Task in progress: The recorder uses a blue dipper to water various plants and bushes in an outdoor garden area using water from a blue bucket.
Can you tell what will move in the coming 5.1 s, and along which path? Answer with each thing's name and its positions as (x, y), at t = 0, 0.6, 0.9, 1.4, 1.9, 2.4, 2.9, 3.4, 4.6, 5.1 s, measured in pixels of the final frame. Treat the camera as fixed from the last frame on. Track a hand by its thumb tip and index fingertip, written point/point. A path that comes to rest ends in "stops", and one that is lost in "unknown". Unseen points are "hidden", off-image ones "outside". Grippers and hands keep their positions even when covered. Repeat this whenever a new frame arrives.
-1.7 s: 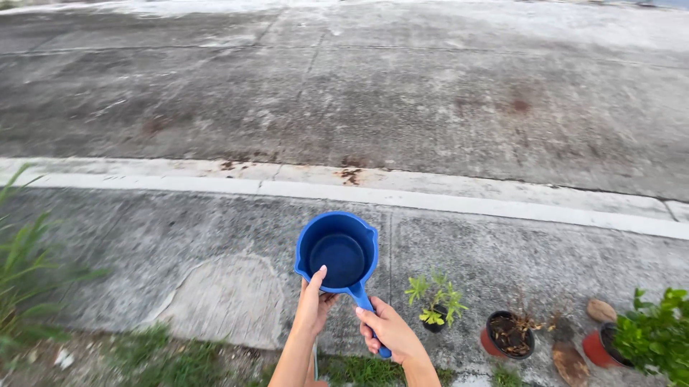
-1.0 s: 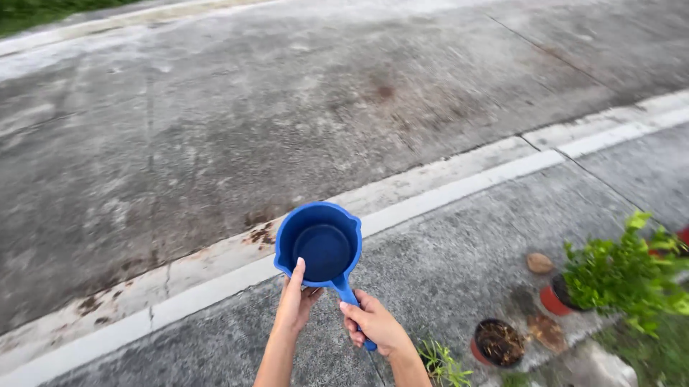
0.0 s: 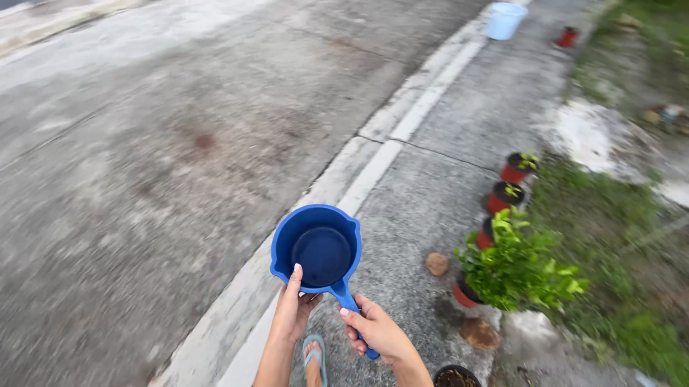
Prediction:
blue plastic dipper: (318, 250) (415, 141) (428, 116) (457, 50) (493, 28) (514, 10) outside outside outside outside
left hand: (295, 268)/(303, 265) (394, 143)/(399, 153) (412, 118)/(413, 129) (444, 51)/(444, 65) (480, 28)/(480, 41) (498, 12)/(499, 20) outside outside outside outside
right hand: (343, 311)/(341, 311) (411, 178)/(410, 182) (426, 143)/(424, 147) (460, 73)/(459, 78) (486, 43)/(485, 48) (505, 25)/(505, 29) outside outside outside outside

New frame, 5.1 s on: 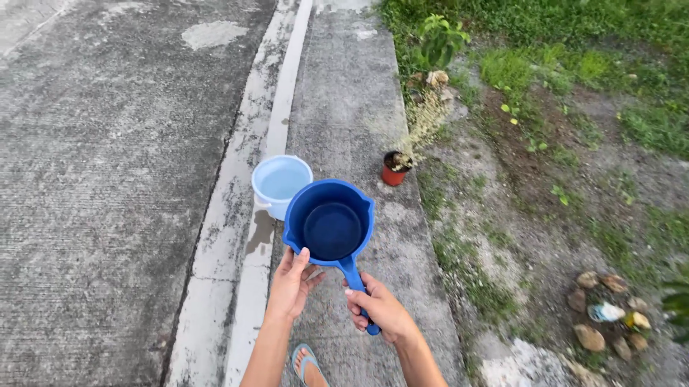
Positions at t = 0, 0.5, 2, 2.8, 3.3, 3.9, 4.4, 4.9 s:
blue plastic dipper: (329, 225) (276, 154) (287, 180) (290, 189) (259, 149) (186, 126) (141, 185) (109, 294)
left hand: (306, 250)/(305, 237) (255, 173)/(250, 168) (240, 156)/(239, 156) (243, 165)/(243, 165) (230, 153)/(227, 158) (175, 147)/(185, 163) (150, 216)/(150, 224) (133, 332)/(130, 326)
right hand: (347, 292)/(344, 286) (291, 202)/(287, 200) (305, 189)/(305, 187) (297, 199)/(306, 199) (282, 164)/(288, 165) (234, 124)/(238, 125) (207, 156)/(213, 157) (195, 235)/(200, 234)

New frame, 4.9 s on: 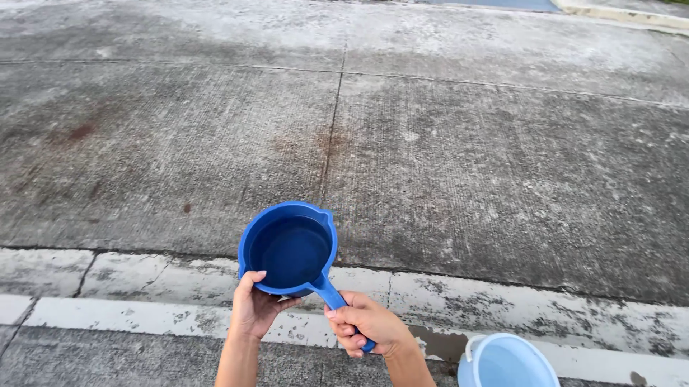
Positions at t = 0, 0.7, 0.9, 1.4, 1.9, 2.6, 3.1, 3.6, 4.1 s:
blue plastic dipper: (289, 250) (111, 309) (55, 327) outside outside outside outside outside outside
left hand: (262, 272)/(281, 263) (88, 353)/(118, 327) (39, 373)/(75, 345) outside outside outside outside outside outside
right hand: (329, 313)/(333, 317) (180, 342)/(185, 343) (140, 340)/(146, 340) (77, 300)/(85, 298) (15, 299)/(20, 306) outside outside outside outside

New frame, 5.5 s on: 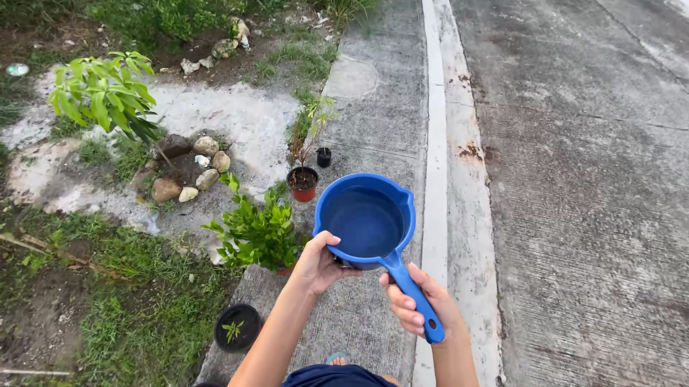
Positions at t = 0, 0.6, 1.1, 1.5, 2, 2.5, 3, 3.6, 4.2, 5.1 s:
blue plastic dipper: (365, 223) (401, 136) (421, 84) (423, 47) (408, 14) outside outside outside outside outside
left hand: (334, 238)/(352, 235) (376, 150)/(387, 154) (401, 94)/(408, 100) (405, 51)/(405, 58) (397, 21)/(388, 24) outside/(373, 3) outside outside outside outside
right hand: (416, 267)/(385, 283) (429, 159)/(417, 161) (435, 99)/(428, 107) (429, 67)/(430, 71) (420, 32)/(415, 35) outside/(397, 2) outside outside outside outside

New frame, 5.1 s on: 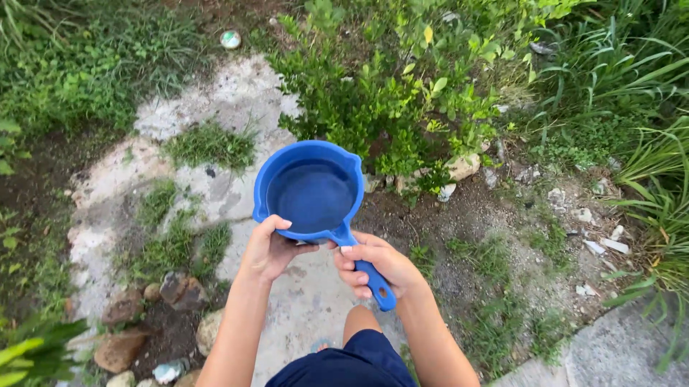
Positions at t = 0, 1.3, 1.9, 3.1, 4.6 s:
blue plastic dipper: (310, 193) (348, 48) (381, 34) (395, 18) (398, 23)
left hand: (287, 223)/(301, 212) (327, 64)/(336, 69) (355, 39)/(357, 50) (350, 27)/(359, 24) (349, 34)/(361, 24)
right hand: (346, 247)/(332, 245) (358, 65)/(347, 67) (372, 48)/(371, 50) (387, 27)/(388, 31) (391, 27)/(392, 29)

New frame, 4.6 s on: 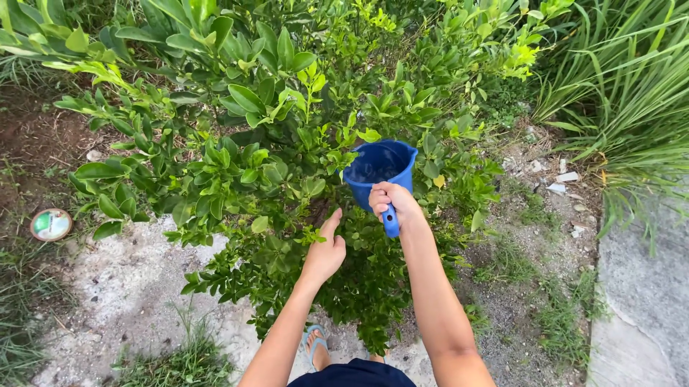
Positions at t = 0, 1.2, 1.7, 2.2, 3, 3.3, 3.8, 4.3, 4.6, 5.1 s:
blue plastic dipper: (381, 176) (377, 167) (380, 172) (412, 213) (347, 330) outside outside outside outside outside
left hand: (338, 238)/(339, 210) (338, 235)/(338, 208) (332, 242)/(332, 215) (359, 253)/(356, 236) (351, 367)/(318, 342) outside outside outside outside outside
right hand: (374, 185)/(380, 188) (367, 180)/(375, 184) (380, 185)/(388, 192) (416, 245)/(421, 254) (400, 379)/(399, 376) outside outside outside outside outside

